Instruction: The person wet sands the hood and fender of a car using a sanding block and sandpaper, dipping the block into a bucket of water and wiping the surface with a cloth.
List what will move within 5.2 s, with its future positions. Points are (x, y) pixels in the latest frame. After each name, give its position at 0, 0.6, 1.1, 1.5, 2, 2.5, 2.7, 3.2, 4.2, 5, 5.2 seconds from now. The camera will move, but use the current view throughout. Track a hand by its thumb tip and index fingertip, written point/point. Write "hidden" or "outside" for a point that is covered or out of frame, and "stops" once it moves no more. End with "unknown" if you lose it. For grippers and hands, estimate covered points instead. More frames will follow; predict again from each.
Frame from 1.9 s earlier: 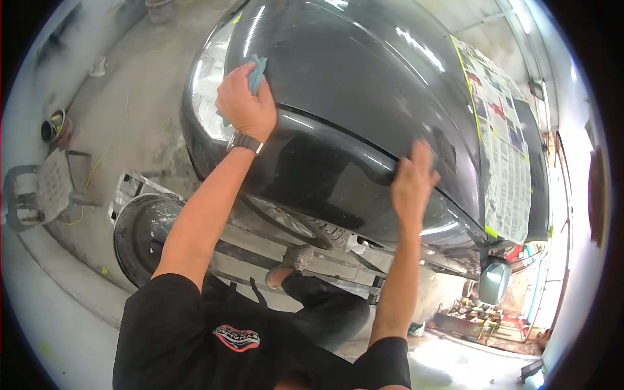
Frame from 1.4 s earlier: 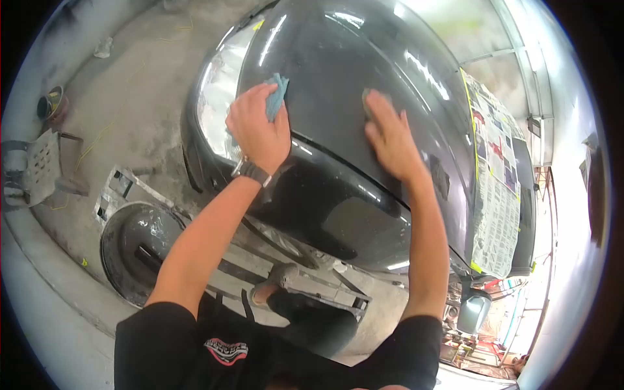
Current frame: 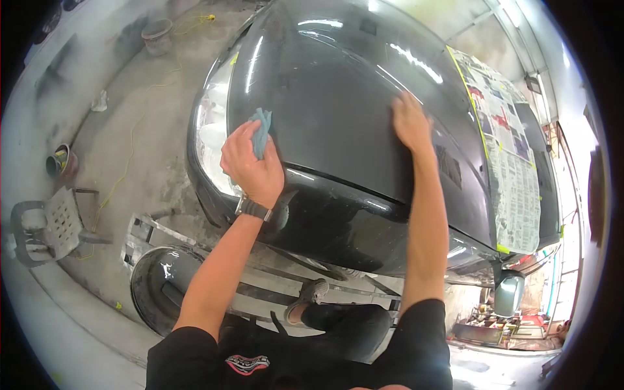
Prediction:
sanding block wrapped in gray sandpaper: (405, 103) (467, 172) (476, 189) (483, 202) (492, 245) (490, 215) (492, 224) (491, 244) (485, 245) (494, 250) (486, 246)
left hand: (267, 139)/(257, 125) (270, 136)/(261, 122) (263, 133)/(254, 122) (261, 131)/(249, 118) (258, 129)/(244, 117) (256, 130)/(244, 118) (255, 131)/(243, 118) (257, 129)/(244, 116) stops
right hand: (396, 100)/(402, 92) (463, 165)/(467, 164) (472, 184)/(478, 183) (482, 198)/(484, 197) (493, 235)/(494, 237) (491, 208)/(491, 211) (493, 217)/(492, 218) (491, 236)/(491, 239) (479, 239)/(488, 239) (495, 242)/(494, 246) (484, 240)/(487, 241)

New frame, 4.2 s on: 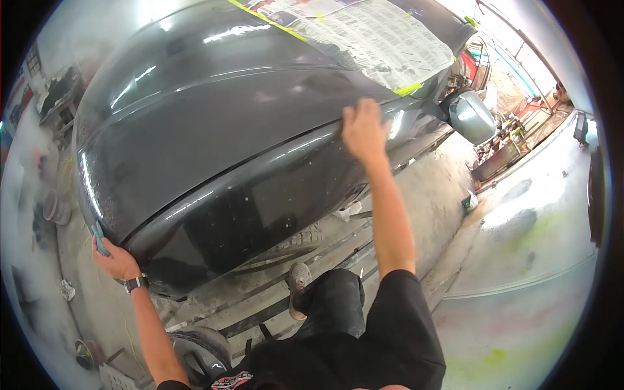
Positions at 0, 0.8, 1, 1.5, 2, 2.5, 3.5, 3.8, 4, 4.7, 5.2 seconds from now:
blue cloth: (99, 238) (99, 239) (99, 238) (100, 239) (100, 239) (98, 239) (98, 234) (105, 279) (135, 333) outside outside
sanding block wrapped in gray sandpaper: (363, 110) (396, 100) (370, 108) (318, 122) (367, 94) (309, 80) (127, 233) (262, 319) (253, 320) (195, 371) (193, 389)
left hand: (101, 237)/(95, 236) (101, 239)/(94, 238) (101, 238)/(94, 237) (102, 238)/(95, 237) (102, 238)/(94, 237) (102, 239)/(94, 237) (104, 236)/(95, 233) (104, 281)/(98, 271) (125, 332)/(122, 322) (194, 388)/(191, 383) outside/(184, 385)
right hand: (347, 112)/(361, 101) (384, 93)/(393, 96) (357, 107)/(368, 102) (324, 133)/(331, 120) (354, 94)/(359, 84) (294, 84)/(297, 73) (127, 267)/(119, 239) (263, 327)/(260, 311) (253, 324)/(250, 311) (198, 367)/(198, 354) (185, 383)/(185, 385)

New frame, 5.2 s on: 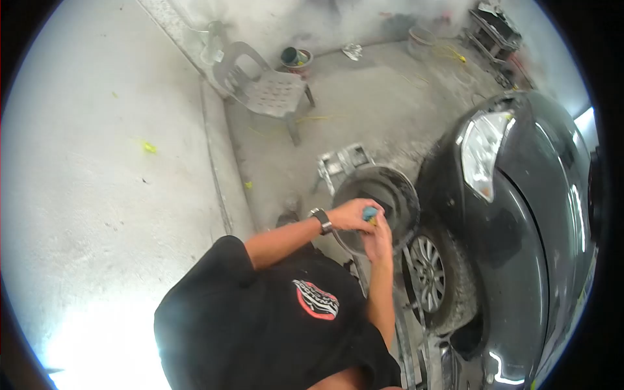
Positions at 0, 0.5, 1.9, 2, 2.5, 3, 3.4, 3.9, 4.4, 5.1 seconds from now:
blue cloth: (370, 213) (312, 124) (359, 59) (365, 56) (484, 62) (549, 130) (551, 120) (559, 132) stops
sanding block wrapped in gray sandpaper: (372, 220) (389, 213) (363, 204) (360, 218) (495, 144) (554, 165) (561, 180) (568, 176) (567, 178) (554, 144)
left hand: (374, 231)/(382, 212) (317, 122)/(324, 119) (368, 53)/(369, 58) (374, 52)/(375, 57) (487, 67)/(489, 71) (547, 131)/(551, 132) (551, 121)/(557, 120) (559, 131)/(563, 131) stops
right hand: (381, 213)/(370, 208) (386, 201)/(397, 216) (369, 196)/(369, 213) (369, 207)/(367, 221) (502, 141)/(509, 154) (544, 149)/(555, 161) (557, 170)/(563, 188) (563, 166)/(569, 181) (563, 169)/(569, 185) (547, 138)/(555, 147)

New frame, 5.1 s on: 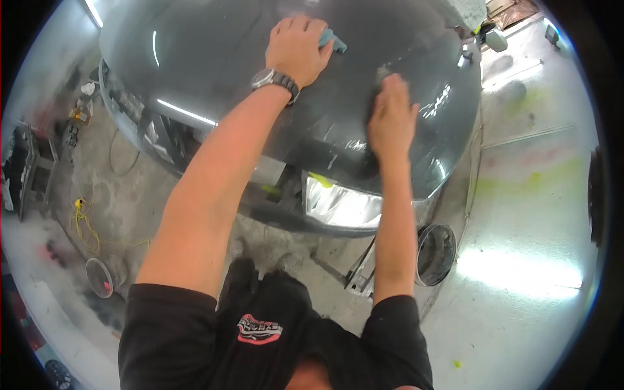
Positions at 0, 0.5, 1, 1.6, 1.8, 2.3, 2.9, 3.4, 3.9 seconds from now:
sanding block wrapped in gray sandpaper: (388, 82) (418, 61) (409, 64) (319, 136) (394, 79) (350, 102) (350, 109) (396, 80) (422, 65)
right hand: (376, 96)/(388, 78) (401, 69)/(417, 59) (392, 69)/(410, 60) (298, 163)/(312, 134) (361, 102)/(378, 81) (322, 130)/(346, 105) (334, 133)/(350, 109) (380, 94)/(399, 76) (413, 70)/(424, 60)

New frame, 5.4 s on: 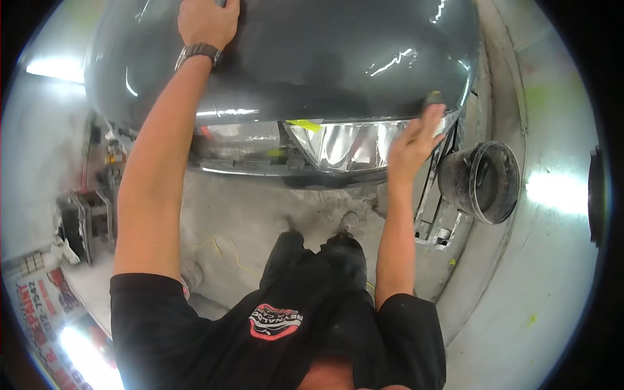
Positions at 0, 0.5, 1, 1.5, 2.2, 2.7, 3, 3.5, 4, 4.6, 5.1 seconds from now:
blue cloth: (221, 3) outside outside outside outside outside outside outside outside stops
sanding block wrapped in gray sandpaper: (433, 106) (328, 101) (433, 111) (426, 106) (451, 71) outside (286, 42) outside outside (264, 49) (258, 78)
right hand: (410, 118)/(431, 103) (307, 124)/(328, 106) (406, 110)/(434, 110) (394, 103)/(427, 102) (433, 71)/(455, 64) (377, 11)/outside (275, 71)/(285, 31) outside outside (257, 81)/(261, 46) (250, 114)/(254, 74)

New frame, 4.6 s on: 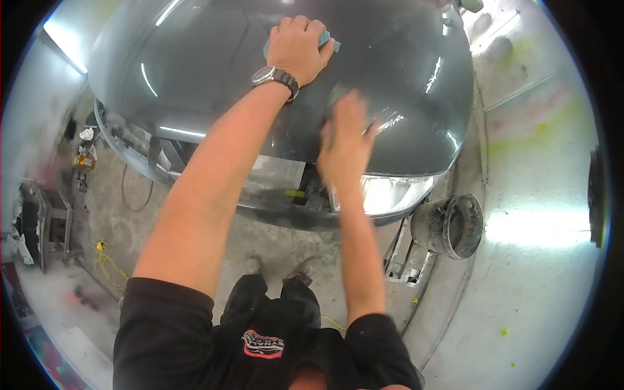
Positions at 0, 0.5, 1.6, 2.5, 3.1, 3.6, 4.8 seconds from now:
sanding block wrapped in gray sandpaper: (342, 102) (324, 125) (354, 95) (370, 120) (299, 163) (392, 166) (380, 126)
right hand: (325, 127)/(342, 99) (304, 154)/(324, 121) (335, 122)/(348, 96) (344, 142)/(363, 119) (292, 182)/(297, 158) (368, 180)/(393, 167) (377, 142)/(387, 111)

